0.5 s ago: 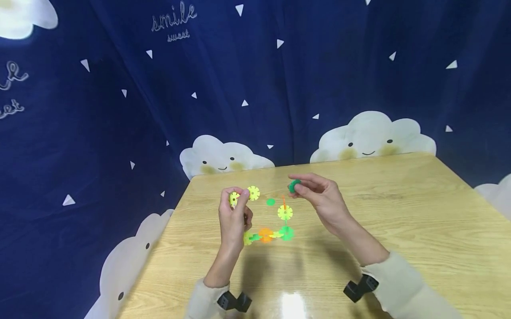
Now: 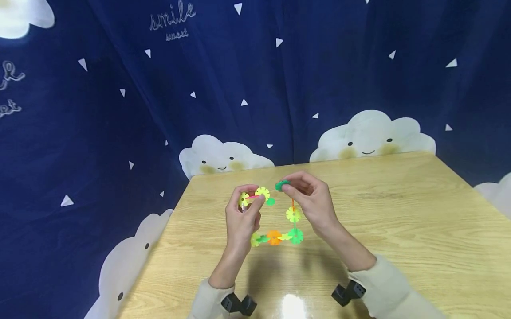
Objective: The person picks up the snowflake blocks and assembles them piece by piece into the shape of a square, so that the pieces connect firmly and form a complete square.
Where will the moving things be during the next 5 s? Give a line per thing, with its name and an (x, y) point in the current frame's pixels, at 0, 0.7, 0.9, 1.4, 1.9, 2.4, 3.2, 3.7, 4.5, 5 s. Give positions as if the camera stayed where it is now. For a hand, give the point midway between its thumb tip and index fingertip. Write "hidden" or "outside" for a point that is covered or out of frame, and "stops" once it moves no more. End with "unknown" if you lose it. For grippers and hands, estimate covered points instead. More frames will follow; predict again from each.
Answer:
multicolored snowflake block assembly: (271, 219) (274, 220) (275, 221) (276, 219) (273, 218) (257, 218) (235, 210) (238, 214) (257, 217) (280, 218)
dark green snowflake block: (282, 185) (281, 191) (280, 193) (281, 194) (276, 189) (253, 187) (227, 179) (233, 182) (252, 184) (275, 182)
light green snowflake block: (271, 202) (271, 202) (271, 202) (271, 202) (271, 202) (271, 202) (270, 200) (274, 208) (308, 217) (315, 194)
left hand: (264, 192) (268, 192) (269, 193) (272, 191) (270, 192) (251, 188) (226, 181) (230, 184) (250, 186) (272, 184)
right hand: (284, 185) (282, 193) (281, 195) (281, 195) (276, 190) (278, 171) (272, 202) (272, 207) (307, 214) (317, 191)

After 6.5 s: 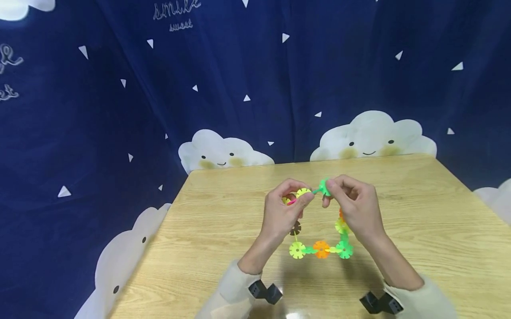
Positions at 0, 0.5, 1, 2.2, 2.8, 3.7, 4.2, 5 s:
multicolored snowflake block assembly: (317, 222) (317, 224) (311, 211) (313, 231) (313, 230) (317, 233) (318, 228) (309, 222)
dark green snowflake block: (315, 191) (313, 193) (301, 180) hidden hidden hidden hidden (291, 211)
light green snowflake block: (326, 188) (323, 189) (310, 174) (307, 197) (308, 197) (311, 200) (308, 197) (290, 203)
left hand: (315, 192) (312, 194) (300, 182) (307, 196) (309, 196) (312, 198) (308, 194) (290, 203)
right hand: (327, 189) (328, 188) (337, 194) (324, 213) (324, 213) (325, 215) (325, 208) (329, 221)

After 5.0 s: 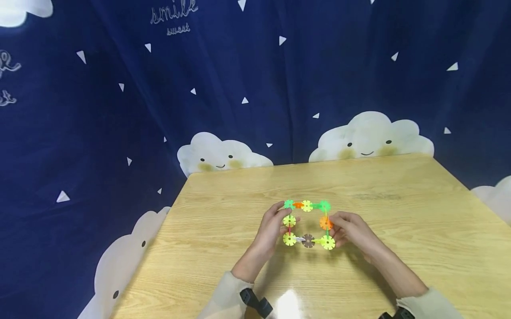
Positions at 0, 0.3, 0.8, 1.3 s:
left hand: (289, 204) (289, 208) (292, 209) (296, 215)

